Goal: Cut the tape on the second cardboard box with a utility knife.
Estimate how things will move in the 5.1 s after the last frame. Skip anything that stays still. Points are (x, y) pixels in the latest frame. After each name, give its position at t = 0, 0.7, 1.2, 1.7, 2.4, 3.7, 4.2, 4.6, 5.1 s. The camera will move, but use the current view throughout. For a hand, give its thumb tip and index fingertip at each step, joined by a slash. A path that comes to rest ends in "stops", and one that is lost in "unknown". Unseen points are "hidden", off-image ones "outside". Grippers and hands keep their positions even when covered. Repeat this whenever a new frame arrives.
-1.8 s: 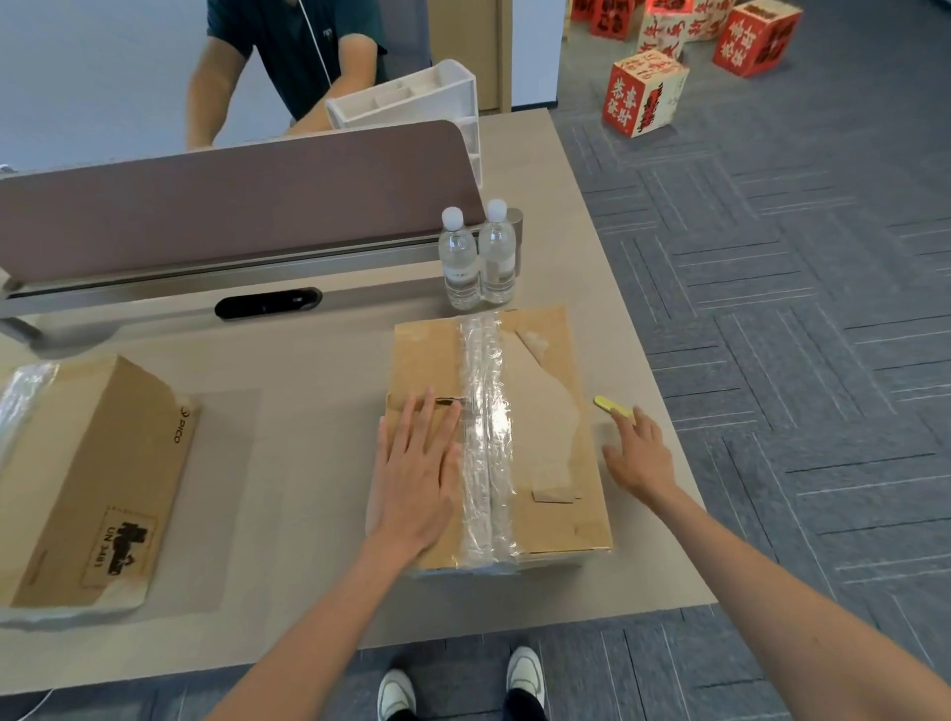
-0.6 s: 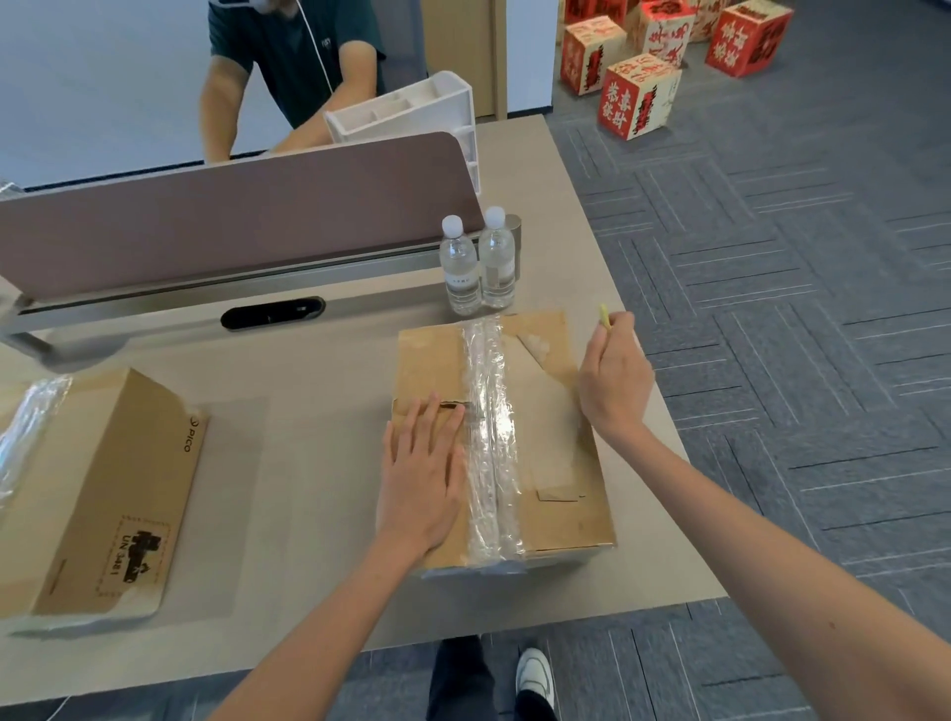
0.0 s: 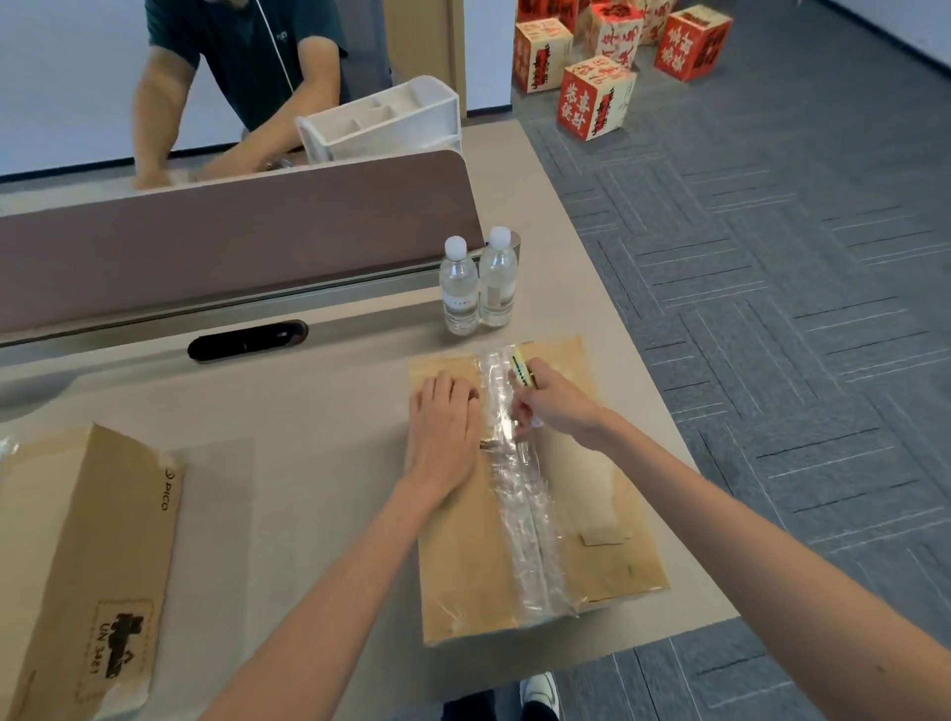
yellow utility knife: (522, 372) (511, 352) (507, 354) (502, 354) (516, 422) (538, 532) (557, 602) (563, 632) (563, 645)
left hand: (466, 397)/(469, 402) (462, 357)/(469, 360) (462, 358)/(466, 360) (464, 360)/(466, 363) (463, 358)/(466, 361) (488, 539)/(497, 487) (490, 546)/(498, 494) stops
right hand: (520, 388)/(516, 385) (525, 363)/(514, 345) (522, 357)/(516, 347) (516, 359)/(511, 346) (531, 429)/(523, 410) (558, 535)/(546, 514) (579, 617)/(561, 587) (579, 640)/(566, 612) (581, 686)/(571, 628)

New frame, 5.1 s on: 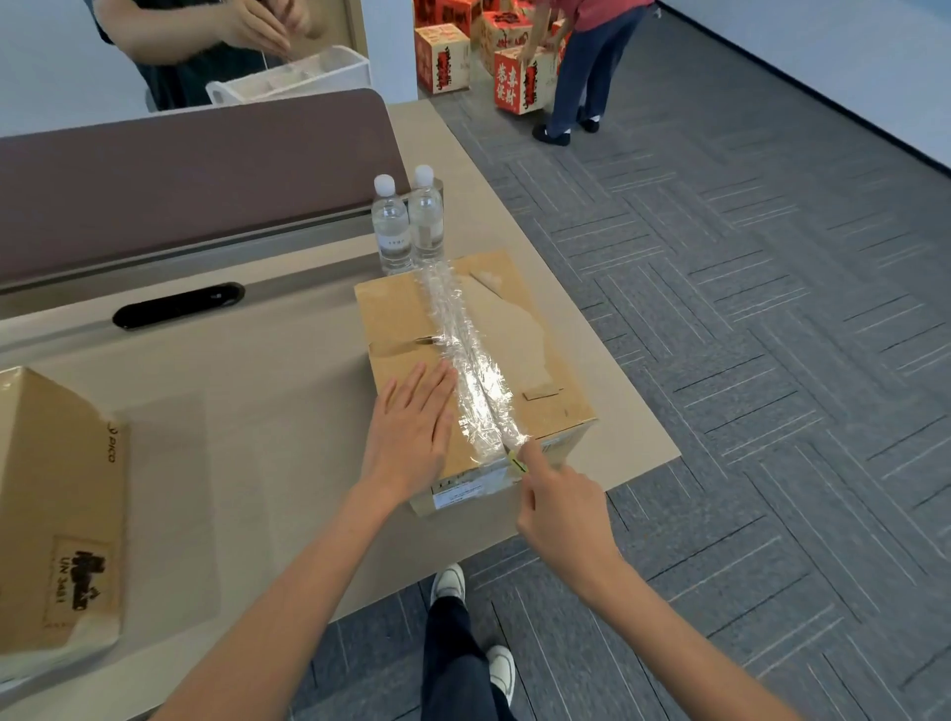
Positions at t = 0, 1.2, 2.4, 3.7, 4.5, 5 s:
yellow utility knife: (517, 464) (511, 481) (505, 484) (545, 460) (546, 472) (550, 447)
left hand: (447, 406)/(450, 369) (464, 466)/(444, 408) (470, 456)/(469, 418) stops
right hand: (536, 491)/(522, 452) (521, 487)/(526, 488) (510, 486)/(513, 480) (551, 465)/(552, 461) (550, 478)/(555, 476) (558, 450)/(564, 449)

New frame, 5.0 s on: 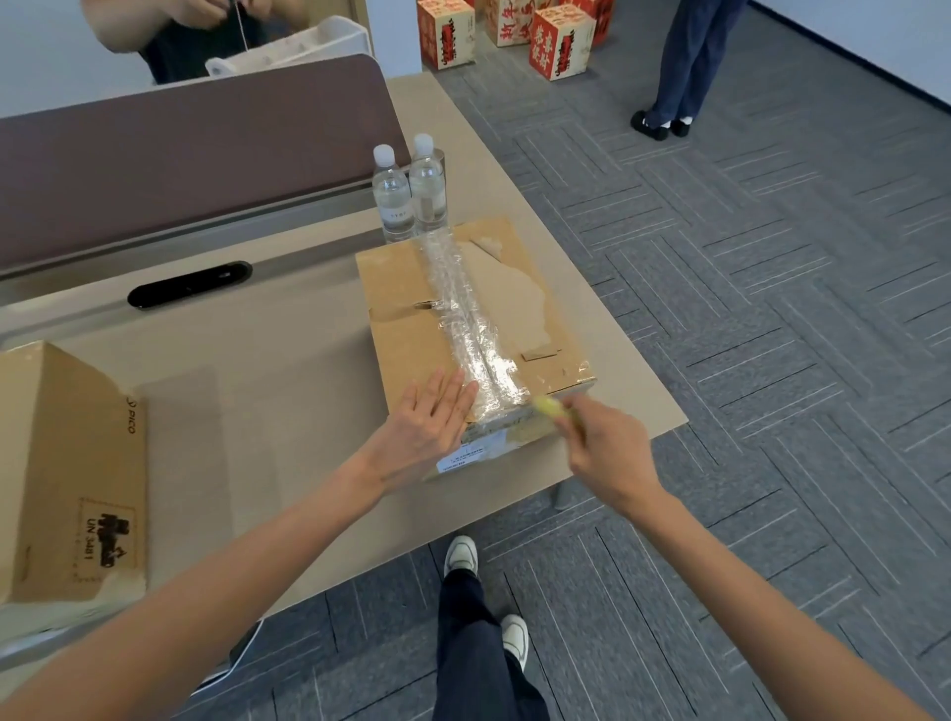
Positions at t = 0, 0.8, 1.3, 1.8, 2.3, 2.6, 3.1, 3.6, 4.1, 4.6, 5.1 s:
yellow utility knife: (551, 409) (506, 329) (449, 228) (430, 202) (431, 220) (428, 223) (424, 221) (433, 215) (446, 214) (442, 194) (449, 199)
left hand: (467, 422)/(473, 382) (442, 331)/(434, 351) (407, 258)/(402, 261) (416, 238)/(405, 241) (408, 236)/(403, 239) (406, 231)/(403, 237) (401, 235)/(404, 238) (409, 236)/(407, 241) (410, 238)/(409, 243) (418, 242)/(417, 239) (415, 216)/(416, 232)
right hand: (559, 411)/(565, 410) (511, 329)/(516, 329) (453, 229)/(457, 236) (430, 191)/(438, 206) (440, 210)/(439, 215) (433, 213)/(432, 217) (428, 212)/(427, 216) (435, 211)/(437, 214) (448, 208)/(451, 213) (447, 194)/(447, 196) (454, 200)/(456, 201)

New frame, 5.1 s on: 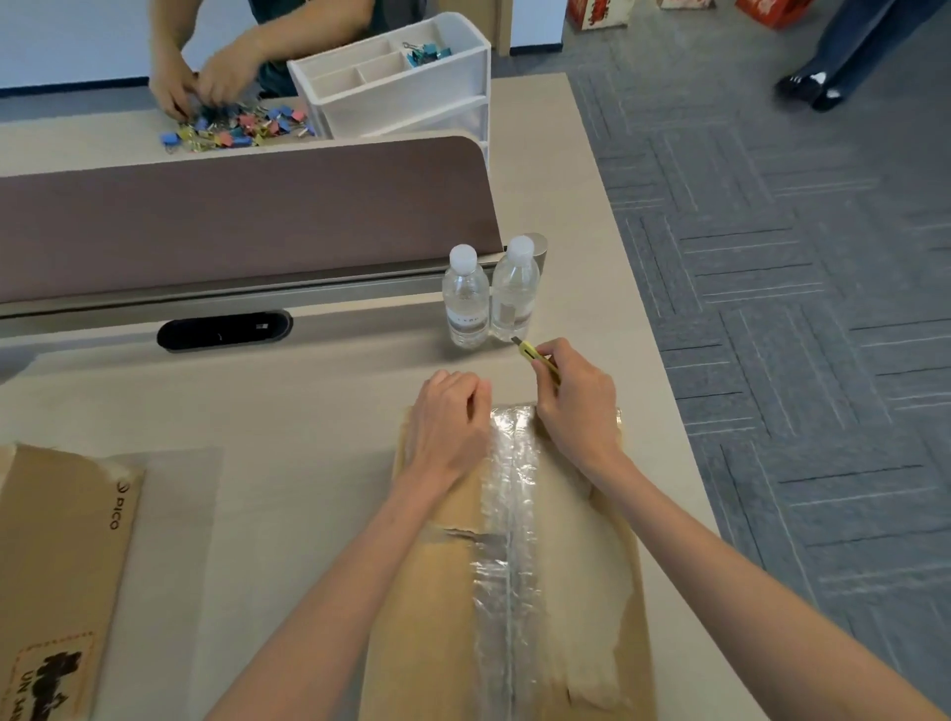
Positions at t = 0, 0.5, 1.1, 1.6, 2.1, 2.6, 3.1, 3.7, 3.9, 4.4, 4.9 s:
yellow utility knife: (533, 354) (533, 354) (530, 389) (524, 388) (527, 389) (558, 364) (573, 375) (660, 582) (679, 669) (661, 685) outside
taped cardboard box with torn patch: (510, 562) (511, 559) (512, 554) (503, 551) (500, 547) (504, 540) (531, 539) (517, 559) (517, 559) (516, 569) (520, 576)
left hand: (479, 378)/(472, 412) (477, 374)/(459, 412) (493, 407)/(478, 417) (481, 413)/(462, 429) (475, 411)/(464, 426) (472, 404)/(461, 422) (468, 390)/(468, 389) (536, 605)/(550, 583) (541, 668)/(566, 641) (562, 689)/(556, 653) (558, 709)/(565, 666)
right hand: (539, 358)/(541, 357) (539, 358)/(541, 356) (549, 389)/(543, 387) (538, 384)/(536, 383) (540, 381)/(541, 386) (572, 362)/(572, 366) (587, 379)/(583, 383) (661, 580)/(656, 587) (685, 678)/(679, 676) (664, 694)/(665, 691) outside

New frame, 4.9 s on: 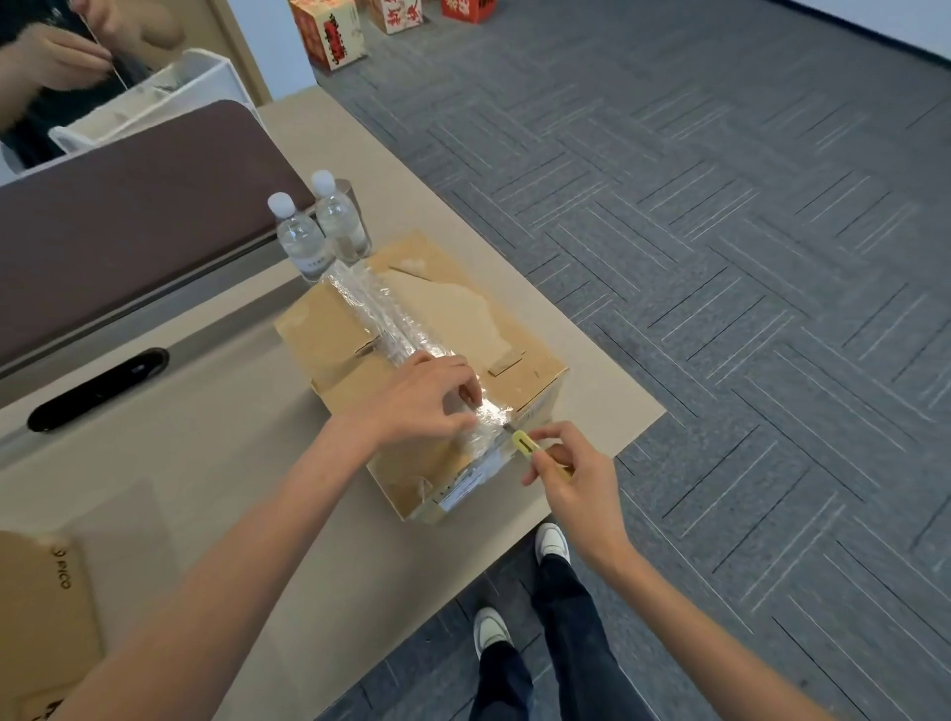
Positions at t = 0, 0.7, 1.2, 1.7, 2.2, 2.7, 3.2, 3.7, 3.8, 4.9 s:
yellow utility knife: (528, 444) (508, 461) (527, 443) (495, 422) (441, 383) (445, 324) (451, 302) (429, 316) (420, 308) (385, 237)
taped cardboard box with torn patch: (422, 372) (421, 373) (421, 376) (411, 384) (380, 407) (399, 391) (408, 389) (416, 393) (411, 399) (405, 386)
left hand: (475, 414)/(477, 403) (479, 428)/(469, 414) (467, 419)/(463, 407) (436, 426)/(417, 415) (309, 465)/(294, 489) (356, 431)/(329, 458) (348, 418)/(337, 427) (338, 423)/(335, 432) (337, 422)/(331, 431) (393, 274)/(377, 296)
right hand: (535, 452)/(527, 437) (514, 467)/(504, 455) (540, 451)/(526, 439) (505, 421)/(497, 410) (460, 387)/(451, 371) (438, 394)/(460, 363) (460, 363)/(466, 340) (430, 358)/(449, 352) (434, 343)/(438, 342) (395, 237)/(395, 237)

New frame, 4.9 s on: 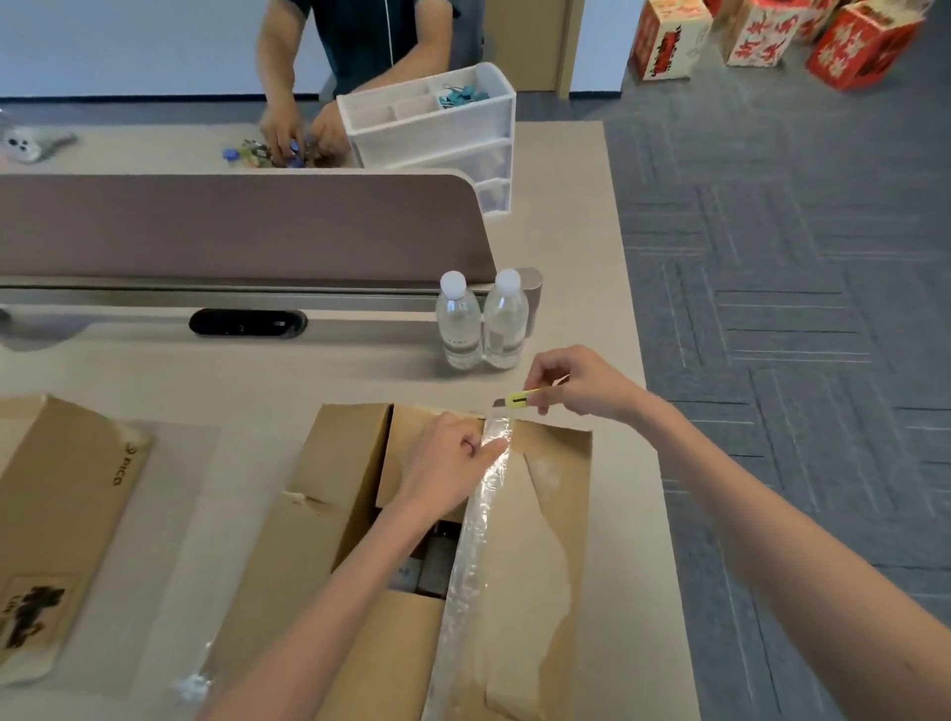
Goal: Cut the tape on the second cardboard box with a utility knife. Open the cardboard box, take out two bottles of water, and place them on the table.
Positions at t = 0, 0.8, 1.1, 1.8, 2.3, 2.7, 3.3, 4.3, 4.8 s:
yellow utility knife: (519, 400) (508, 401) (516, 402) (591, 405) (607, 494) (618, 512) hidden hidden hidden
taped cardboard box with torn patch: (431, 565) (438, 552) (439, 552) (434, 555) (425, 563) (437, 568) (504, 597) (469, 592) (474, 597)
left hand: (503, 437)/(467, 459) (505, 444)/(473, 466) (499, 446)/(475, 461) (502, 438)/(474, 463) (493, 444)/(467, 468) (527, 429)/(483, 454) (629, 497)/(645, 484) (465, 549)/(515, 447) (445, 527)/(516, 480)
right hand: (533, 399)/(533, 398) (518, 397)/(523, 395) (528, 397)/(531, 397) (607, 416)/(600, 403) (639, 530)/(618, 486) (656, 491)/(647, 472) (733, 478)/(712, 470) (621, 488)/(613, 457) (629, 474)/(611, 474)

